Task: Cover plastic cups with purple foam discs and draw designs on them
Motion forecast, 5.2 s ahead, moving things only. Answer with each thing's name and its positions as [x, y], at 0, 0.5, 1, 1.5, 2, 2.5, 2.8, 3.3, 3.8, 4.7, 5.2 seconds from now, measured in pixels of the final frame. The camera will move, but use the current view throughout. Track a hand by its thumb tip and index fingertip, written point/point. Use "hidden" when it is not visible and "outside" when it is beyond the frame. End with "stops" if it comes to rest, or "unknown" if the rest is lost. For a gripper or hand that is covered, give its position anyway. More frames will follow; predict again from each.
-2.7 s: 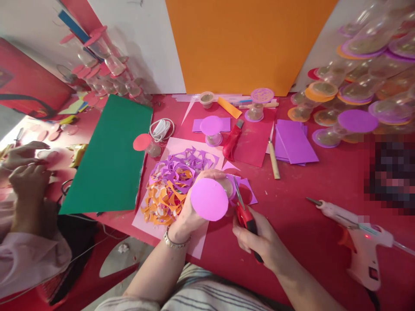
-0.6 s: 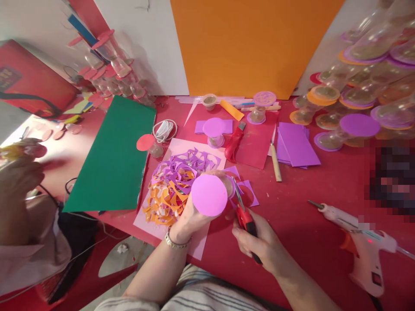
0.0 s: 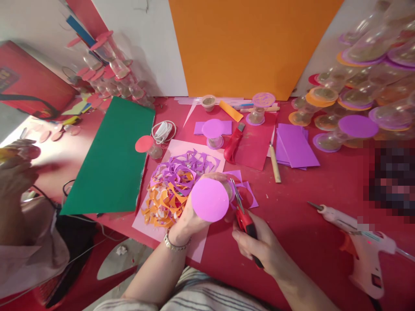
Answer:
plastic cup hourglass with purple foam discs: [213, 198] [212, 201] [212, 202] [214, 202] [211, 197] [200, 183] [203, 186] [211, 189] [225, 192] [255, 223] [278, 221]
scissors with red and black handles: [244, 218] [244, 221] [244, 220] [244, 221] [242, 218] [250, 212] [253, 216] [258, 216] [289, 205] [283, 242] [304, 245]
purple foam trimming ring: [235, 178] [233, 177] [233, 178] [233, 178] [232, 181] [231, 192] [233, 200] [236, 210] [235, 196] [235, 196] [232, 185]
left hand: [229, 208]/[224, 181] [227, 207]/[222, 181] [228, 211]/[225, 183] [228, 210]/[225, 182] [228, 210]/[220, 180] [220, 195]/[211, 176] [227, 204]/[222, 183] [227, 213]/[224, 189] [246, 218]/[238, 201] [256, 255]/[253, 209] [229, 196]/[231, 198]
right hand: [229, 230]/[229, 223] [228, 232]/[229, 226] [229, 234]/[230, 226] [229, 232]/[229, 227] [228, 229]/[228, 226] [244, 230]/[237, 222] [253, 234]/[240, 227] [257, 236]/[244, 228] [272, 216]/[268, 192] [249, 233]/[268, 214] [267, 228]/[295, 217]

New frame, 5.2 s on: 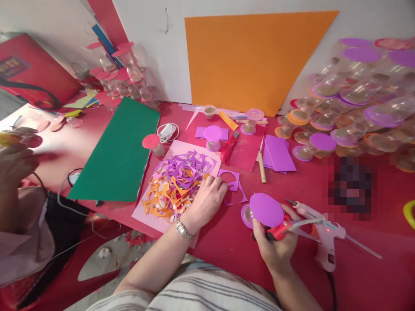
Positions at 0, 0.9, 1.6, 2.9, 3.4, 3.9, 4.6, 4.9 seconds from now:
plastic cup hourglass with purple foam discs: [263, 212] [268, 206] [251, 213] [231, 209] [227, 205] [230, 209] [216, 211] [211, 209]
scissors with red and black handles: [281, 230] [287, 228] [272, 228] [269, 212] [253, 170] [245, 167] stops
purple foam offcut with round hole: [237, 192] [240, 194] [190, 165] hidden hidden hidden hidden hidden
purple foam trimming ring: [228, 180] [236, 189] [187, 163] hidden hidden hidden hidden hidden
left hand: [224, 192]/[225, 194] [230, 200]/[228, 204] [188, 174]/[192, 172] [231, 212]/[236, 199] [225, 213]/[234, 202] [236, 214]/[239, 207] [235, 217]/[240, 205] [239, 216]/[242, 201]
right hand: [254, 218]/[276, 208] [257, 214]/[278, 205] [245, 221]/[263, 209] [252, 215]/[259, 195] [243, 171]/[253, 164] [255, 185]/[247, 171] [221, 230]/[224, 190] [220, 225]/[215, 193]

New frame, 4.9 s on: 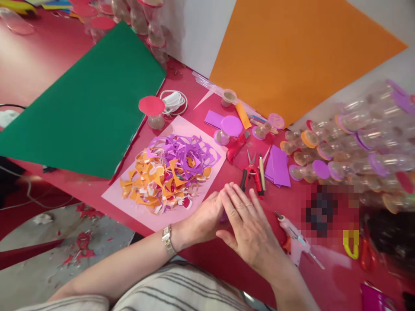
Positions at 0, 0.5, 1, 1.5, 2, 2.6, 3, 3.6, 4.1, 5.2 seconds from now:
plastic cup hourglass with purple foam discs: [224, 215] [231, 227] [238, 240] stops
left hand: [233, 219]/[239, 204] [232, 216]/[236, 211] [229, 217]/[235, 209] [234, 217]/[236, 212] [228, 223]/[234, 216] [229, 221]/[232, 217] [233, 221]/[234, 216] [233, 224]/[236, 209] [233, 223]/[233, 213] [232, 224]/[234, 214]
right hand: [215, 227]/[220, 192] [215, 221]/[221, 189] [218, 225]/[218, 195] [217, 221]/[224, 192] [218, 226]/[220, 196] [218, 229]/[229, 195] stops

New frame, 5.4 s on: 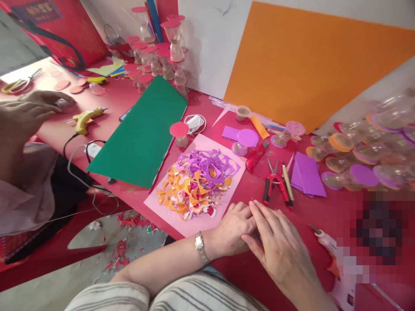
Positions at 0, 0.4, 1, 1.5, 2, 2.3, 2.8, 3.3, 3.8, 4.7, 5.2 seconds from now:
right hand: [242, 232]/[249, 203] [243, 235]/[252, 203] [250, 231]/[247, 207] [251, 230]/[253, 206] [250, 230]/[254, 205] [252, 235]/[255, 207] [248, 236]/[252, 210] [251, 242]/[255, 208] [246, 247]/[260, 210] [240, 250]/[254, 208] [250, 258]/[269, 219]

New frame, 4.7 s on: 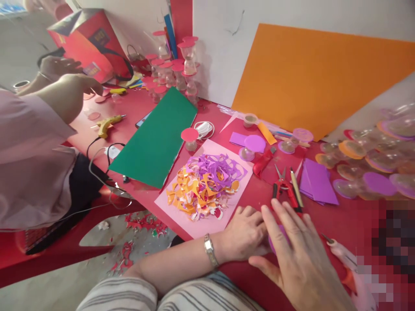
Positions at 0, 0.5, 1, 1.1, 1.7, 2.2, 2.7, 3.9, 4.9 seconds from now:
left hand: [270, 243]/[264, 229] [262, 238]/[269, 220] [268, 236]/[262, 227] [269, 237]/[263, 226] [269, 236]/[265, 219] [263, 230]/[266, 218] [267, 236]/[265, 224] stops
right hand: [245, 248]/[259, 206] [255, 258]/[274, 219] [250, 256]/[271, 219] [252, 257]/[272, 219] [251, 257]/[273, 221] [250, 253]/[266, 218] [252, 255]/[270, 218] [255, 259]/[278, 225] [251, 259]/[271, 221]

